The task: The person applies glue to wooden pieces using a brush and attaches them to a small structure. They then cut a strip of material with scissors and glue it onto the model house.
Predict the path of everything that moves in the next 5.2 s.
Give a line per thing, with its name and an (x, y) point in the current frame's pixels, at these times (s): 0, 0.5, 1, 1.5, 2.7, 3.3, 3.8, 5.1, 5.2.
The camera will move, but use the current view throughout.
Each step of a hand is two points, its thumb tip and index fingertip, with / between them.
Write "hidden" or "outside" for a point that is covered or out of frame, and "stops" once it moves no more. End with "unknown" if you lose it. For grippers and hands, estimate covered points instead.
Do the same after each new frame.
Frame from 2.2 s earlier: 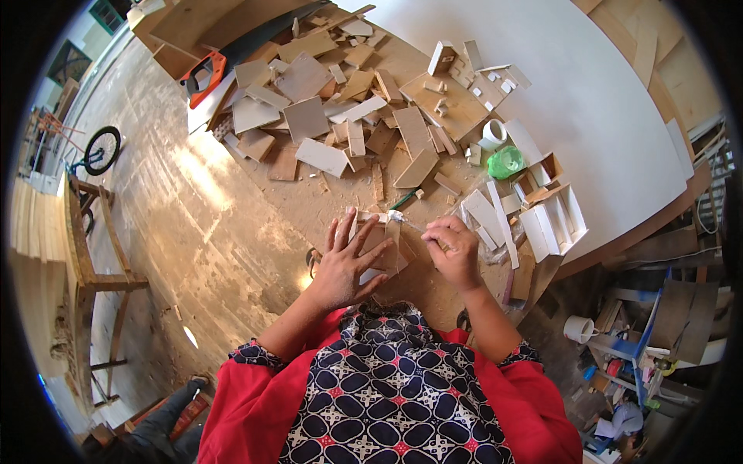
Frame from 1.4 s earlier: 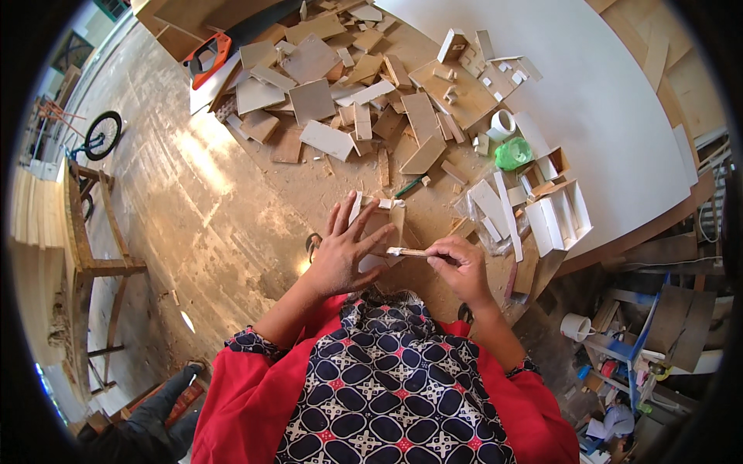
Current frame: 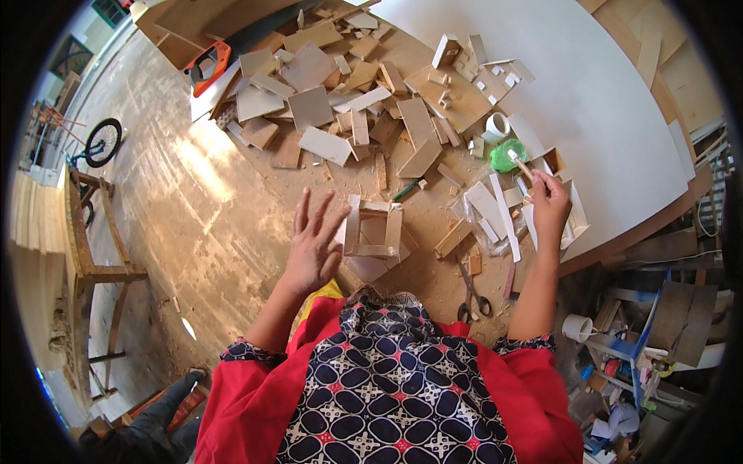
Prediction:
wooden glue applicator stick: (522, 167) (518, 155) stops
small square wooden frame: (373, 229) (373, 229) (373, 229) (374, 229) (359, 194) (364, 217) (363, 236) stops
left hand: (338, 247)/(347, 209) (334, 243)/(338, 207) (339, 244)/(343, 204) (338, 243)/(353, 211) (334, 219)/(336, 191) (337, 225)/(346, 224) (336, 253)/(341, 250) (338, 262)/(333, 245) (338, 262)/(333, 244)
right hand: (536, 176)/(535, 172) (522, 155)/(528, 149) (422, 234)/(418, 207) (414, 232)/(401, 210) (392, 199)/(389, 171) (389, 215)/(383, 208) (380, 225)/(376, 221) (376, 220)/(383, 221) (376, 220)/(383, 221)

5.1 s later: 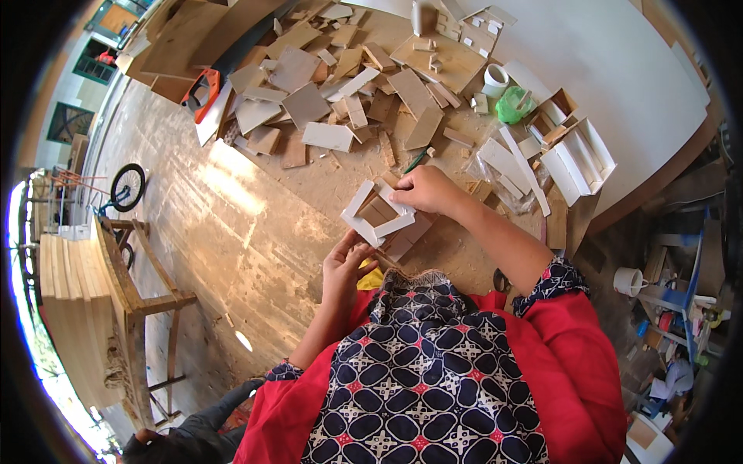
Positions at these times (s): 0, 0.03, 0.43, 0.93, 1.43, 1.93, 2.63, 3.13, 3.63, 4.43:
left hand: (362, 246)/(357, 231) (363, 246)/(357, 230) (351, 231)/(335, 211) (362, 214)/(352, 195) (361, 213)/(355, 196) (350, 220)/(346, 198) (348, 223)/(351, 202) (358, 221)/(352, 196) (358, 223)/(354, 198) (350, 227)/(342, 201)
right hand: (393, 198)/(402, 198) (393, 197)/(402, 198) (411, 219)/(404, 197) (413, 218)/(407, 210) (411, 216)/(406, 209) (401, 188)/(395, 175) (389, 183)/(388, 175) (403, 225)/(396, 218) (403, 228)/(396, 224) (420, 200)/(411, 192)

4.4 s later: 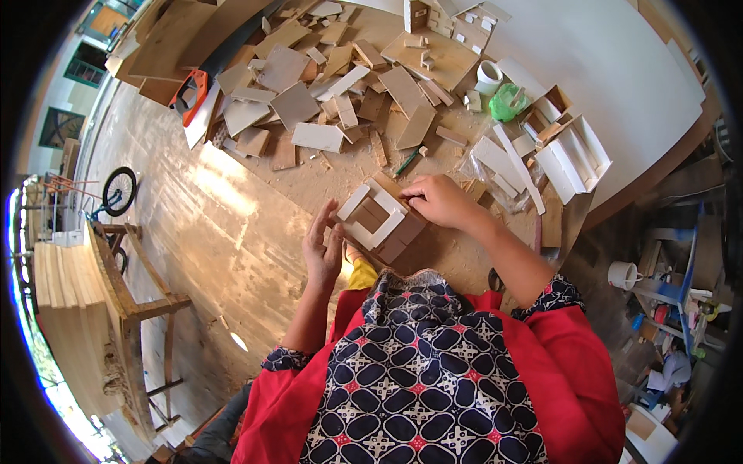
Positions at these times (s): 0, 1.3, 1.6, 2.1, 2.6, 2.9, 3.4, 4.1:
left hand: (342, 228)/(334, 203) (369, 245)/(349, 214) (370, 243)/(351, 214) (360, 241)/(350, 215) (365, 235)/(350, 218) (365, 235)/(350, 218) (362, 235)/(347, 218) (339, 237)/(318, 216)
right hand: (413, 200)/(404, 191) (432, 215)/(421, 197) (432, 216)/(423, 199) (432, 208)/(423, 196) (413, 204)/(412, 190) (413, 205)/(415, 193) (406, 205)/(410, 194) (426, 201)/(414, 187)

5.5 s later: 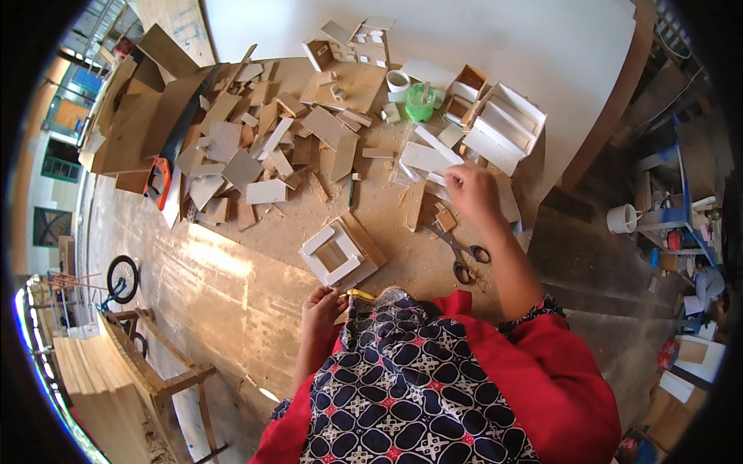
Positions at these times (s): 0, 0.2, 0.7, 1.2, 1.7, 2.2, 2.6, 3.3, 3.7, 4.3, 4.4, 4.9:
long thin white strip: (441, 147) (455, 160) (382, 228) (360, 248) (355, 254) (352, 256) (352, 254) (351, 248) (415, 249) stops
small white rectangular piece: (450, 136) (450, 136) (450, 136) (450, 136) (450, 136) (450, 136) (450, 136) (450, 136) (450, 136) (416, 165) (409, 171) (373, 253)
left hand: (335, 291)/(333, 290) (328, 289)/(328, 286) (323, 286)/(323, 279) (326, 284)/(326, 278) (326, 284)/(327, 279) (327, 284)/(326, 280) (324, 284)/(323, 281) (323, 282)/(328, 283) (317, 279)/(320, 276) stops
right hand: (444, 184)/(446, 178) (467, 179)/(471, 168) (398, 239)/(399, 240) (380, 253)/(383, 256) (379, 249)/(364, 221) (378, 250)/(351, 208) (374, 242)/(348, 192) (368, 222)/(362, 203) (428, 198)/(426, 195) (435, 138)/(435, 137) (411, 167)/(412, 163) (378, 236)/(380, 232)

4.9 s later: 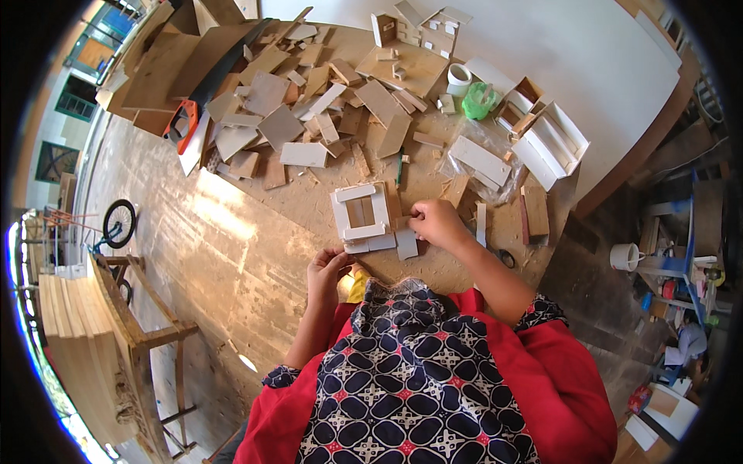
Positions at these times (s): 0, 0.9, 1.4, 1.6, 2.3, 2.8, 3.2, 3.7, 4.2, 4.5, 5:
long thin white strip: (481, 232) (481, 232) (481, 232) (481, 232) (481, 232) (481, 232) (481, 232) (497, 255) (497, 255) (496, 256) (471, 254)
small white rectangular piece: (405, 238) (405, 241) (406, 234) (414, 239) (412, 252) (421, 256) (478, 162) stops
left hand: (343, 253)/(343, 251) (343, 252)/(343, 251) (344, 252)/(343, 251) (336, 259)/(336, 257) (405, 262)/(409, 266) (404, 267)/(412, 263) (415, 279)/(418, 275) (433, 276)/(435, 269) (449, 265)/(447, 265) (442, 267)/(439, 267) (433, 267)/(435, 269)
right hand: (411, 222)/(412, 218) (411, 218)/(413, 214) (408, 217)/(410, 213) (415, 223)/(418, 224) (414, 245)/(417, 232) (426, 256)/(427, 246) (487, 195)/(491, 190) (477, 231)/(481, 232) (474, 220)/(473, 216) (491, 206)/(487, 207) (480, 200)/(473, 205)

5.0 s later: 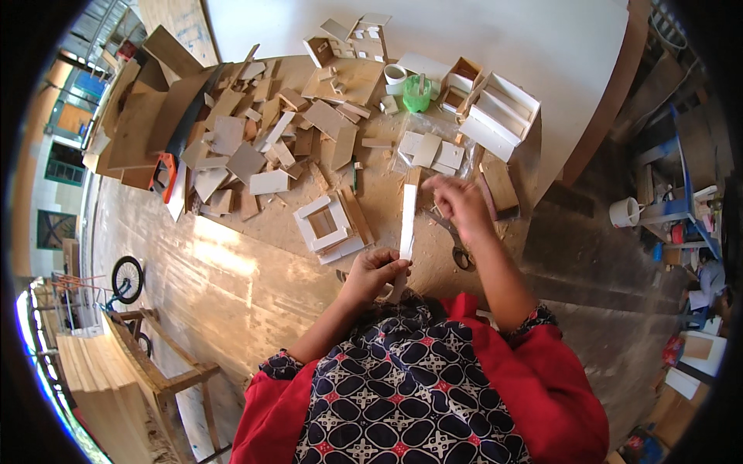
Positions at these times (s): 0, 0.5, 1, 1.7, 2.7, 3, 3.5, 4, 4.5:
long thin white strip: (406, 238) (374, 239) (387, 235) (394, 276) (397, 255) (380, 239) (314, 215) (245, 212) (259, 204)
black-handled scissors: (454, 238) (452, 236) (457, 252) (417, 292) (446, 262) (449, 240) (437, 231) (447, 233) hidden
left hand: (402, 262)/(406, 264) (378, 253)/(381, 248) (379, 241)/(384, 240) (376, 277)/(380, 281) (390, 260)/(399, 259) (387, 251)/(395, 249) (344, 230)/(348, 225) (259, 218)/(262, 214) (287, 218)/(289, 214)
right hand: (432, 187)/(427, 194) (457, 245)/(466, 225) (460, 268)/(465, 245) (416, 302)/(414, 284) (444, 287)/(457, 265) (456, 262)/(461, 241) (449, 256)/(453, 229) (462, 249)/(468, 214) (294, 135)/(318, 129)

